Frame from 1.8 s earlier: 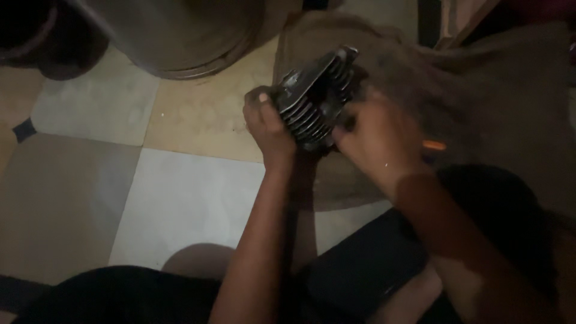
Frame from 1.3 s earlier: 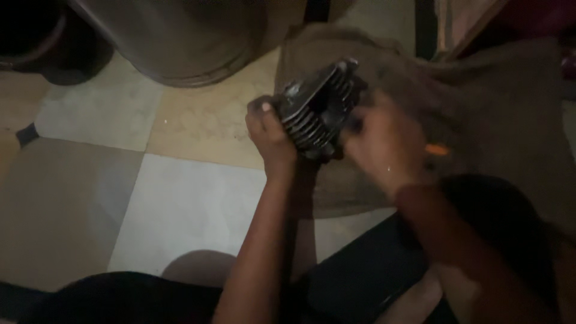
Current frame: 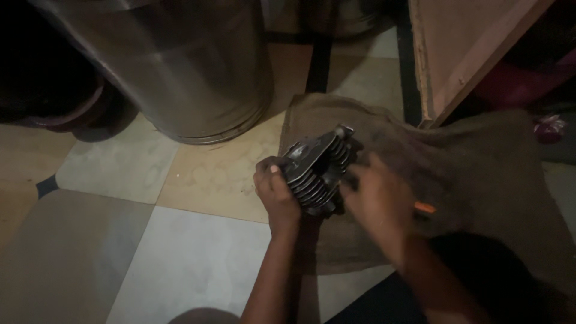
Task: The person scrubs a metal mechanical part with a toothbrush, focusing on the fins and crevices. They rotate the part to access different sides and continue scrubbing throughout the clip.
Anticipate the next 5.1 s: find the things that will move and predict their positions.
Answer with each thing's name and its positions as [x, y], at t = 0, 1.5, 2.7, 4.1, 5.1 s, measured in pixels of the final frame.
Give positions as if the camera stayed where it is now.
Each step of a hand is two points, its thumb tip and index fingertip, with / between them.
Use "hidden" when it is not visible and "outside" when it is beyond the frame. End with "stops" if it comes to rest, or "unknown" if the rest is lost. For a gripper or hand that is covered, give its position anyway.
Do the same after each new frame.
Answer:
finned metal cylinder head: [318, 171] [315, 176] [325, 183] [325, 175] [327, 177]
orange toothbrush: [420, 207] hidden hidden [458, 189] [461, 214]
left hand: [273, 168]/[284, 164] [272, 176]/[270, 165] [301, 160]/[291, 185] [291, 161]/[279, 163] [291, 157]/[283, 154]
right hand: [341, 192]/[350, 179] [353, 129]/[353, 135] [347, 138]/[356, 140] [370, 202]/[383, 189] [371, 206]/[387, 203]

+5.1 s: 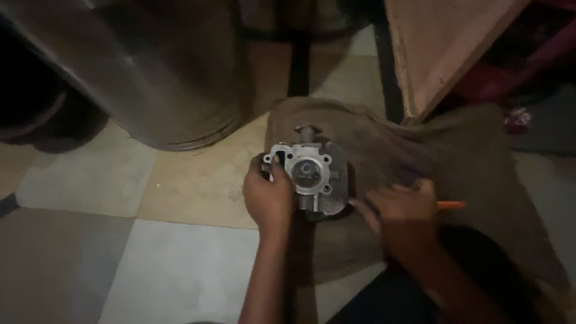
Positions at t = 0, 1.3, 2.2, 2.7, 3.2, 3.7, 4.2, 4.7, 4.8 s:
orange toothbrush: [443, 205] [437, 190] [434, 197] [437, 216] [435, 199] [435, 224] [425, 200] [420, 221] [414, 208]
right hand: [356, 202]/[371, 199] [353, 199]/[370, 200] [350, 206]/[365, 199] [343, 204]/[362, 199] [349, 205]/[368, 208] [342, 201]/[357, 199] [346, 197]/[361, 198] [340, 223]/[343, 210] [346, 205]/[357, 206]

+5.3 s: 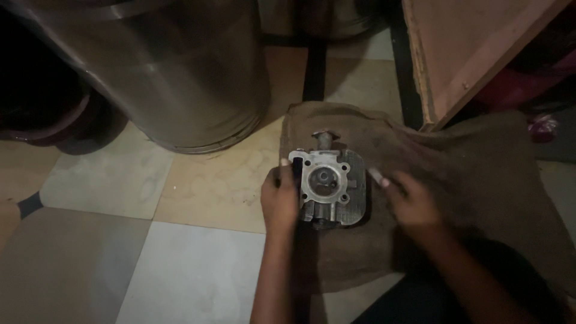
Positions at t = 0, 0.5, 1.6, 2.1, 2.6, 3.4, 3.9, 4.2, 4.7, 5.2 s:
finned metal cylinder head: [327, 184] [342, 196] [330, 190] [330, 191] [329, 192] [331, 192] [328, 190] [325, 191] [328, 195] [333, 195]
orange toothbrush: hidden hidden [416, 159] [414, 174] [415, 179] [412, 179] [409, 171] [403, 183] [411, 189] [420, 193]
left hand: [285, 159]/[290, 167] [319, 173]/[310, 176] [299, 164]/[304, 172] [300, 162]/[302, 167] [301, 163]/[304, 167] [307, 165]/[308, 172] [305, 165]/[309, 169] [305, 164]/[309, 168] [297, 165]/[308, 188] [303, 166]/[312, 185]
right hand: [388, 183]/[394, 175] [394, 180]/[406, 172] [350, 193]/[342, 178] [345, 196]/[341, 182] [345, 198]/[340, 182] [339, 193]/[338, 182] [338, 195]/[339, 185] [334, 202]/[334, 191] [340, 201]/[339, 184] [347, 199]/[349, 186]

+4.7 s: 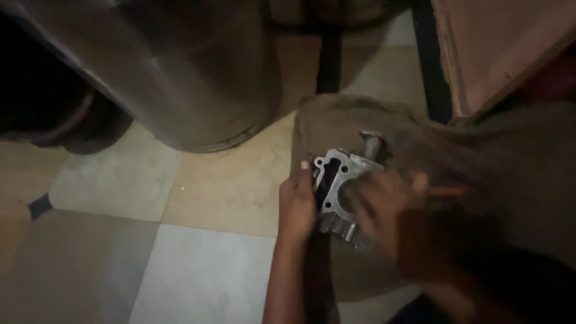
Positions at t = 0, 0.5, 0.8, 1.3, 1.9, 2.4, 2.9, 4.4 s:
finned metal cylinder head: [342, 194] [347, 195] [353, 198] [358, 195] [378, 190] [382, 190] [379, 191] [357, 192]
orange toothbrush: [438, 191] [450, 194] [456, 185] [468, 166] [485, 176] [458, 237] hidden hidden
left hand: [307, 162]/[319, 186] [314, 163]/[324, 184] [319, 162]/[328, 182] [320, 161]/[330, 175] [354, 159]/[351, 152] [351, 161]/[350, 153] [343, 163]/[340, 159] [320, 169]/[320, 170]
right hand: [356, 202]/[354, 184] [364, 200]/[366, 186] [369, 192]/[375, 178] [385, 185]/[379, 173] [388, 177]/[385, 161] [400, 166]/[404, 180] [421, 154]/[430, 149] [435, 175]/[435, 180]

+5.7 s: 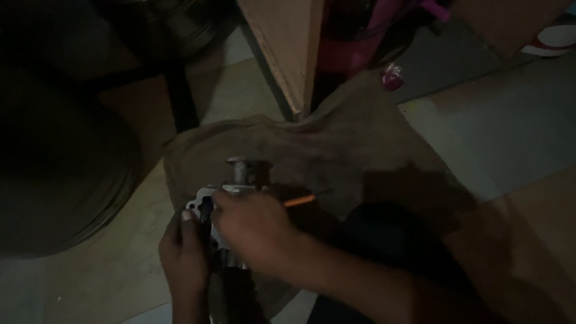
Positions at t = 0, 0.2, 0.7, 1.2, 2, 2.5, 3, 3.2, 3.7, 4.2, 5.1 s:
finned metal cylinder head: [216, 221] [218, 223] [225, 223] [239, 216] [247, 210] [251, 217] [252, 220] [239, 226] [252, 223] [252, 221] [219, 225]
left hand: [186, 213]/[201, 215] [194, 212]/[205, 212] [188, 216]/[204, 233] [183, 225]/[197, 226] [175, 218]/[174, 203] [160, 214]/[191, 189] [189, 218]/[176, 196] [216, 217]/[194, 204] [199, 219]/[222, 231] [186, 230]/[216, 222] [132, 253]/[168, 231]
right hand: [229, 233]/[226, 222] [228, 225]/[223, 211] [239, 229]/[224, 215] [260, 155]/[262, 146] [263, 162]/[268, 157] [269, 151]/[274, 144] [284, 158]/[280, 152] [283, 171]/[278, 168] [289, 224]/[295, 217] [298, 190]/[314, 191] [253, 183]/[264, 182]

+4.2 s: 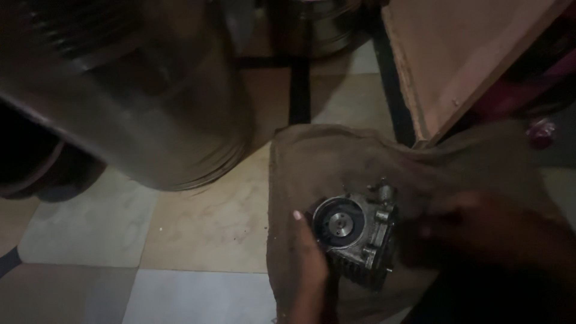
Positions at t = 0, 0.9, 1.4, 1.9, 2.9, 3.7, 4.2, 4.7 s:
finned metal cylinder head: [354, 234] [331, 227] [317, 231] [319, 244] [323, 233] [334, 227] [349, 227] [361, 232]
orange toothbrush: hidden hidden hidden hidden hidden [500, 241] [511, 249] [516, 235]
left hand: [295, 219]/[313, 220] [258, 223]/[282, 214] [245, 217]/[278, 209] [255, 207]/[252, 197] [302, 208]/[282, 191] [322, 208]/[302, 191] [348, 209]/[315, 191] [363, 221]/[329, 195]
right hand: [423, 223]/[435, 230] [378, 199]/[380, 200] [346, 201]/[345, 202] [350, 215]/[353, 212] [377, 197]/[382, 192] [395, 242]/[403, 242] [398, 250]/[404, 248] [402, 236]/[407, 224]

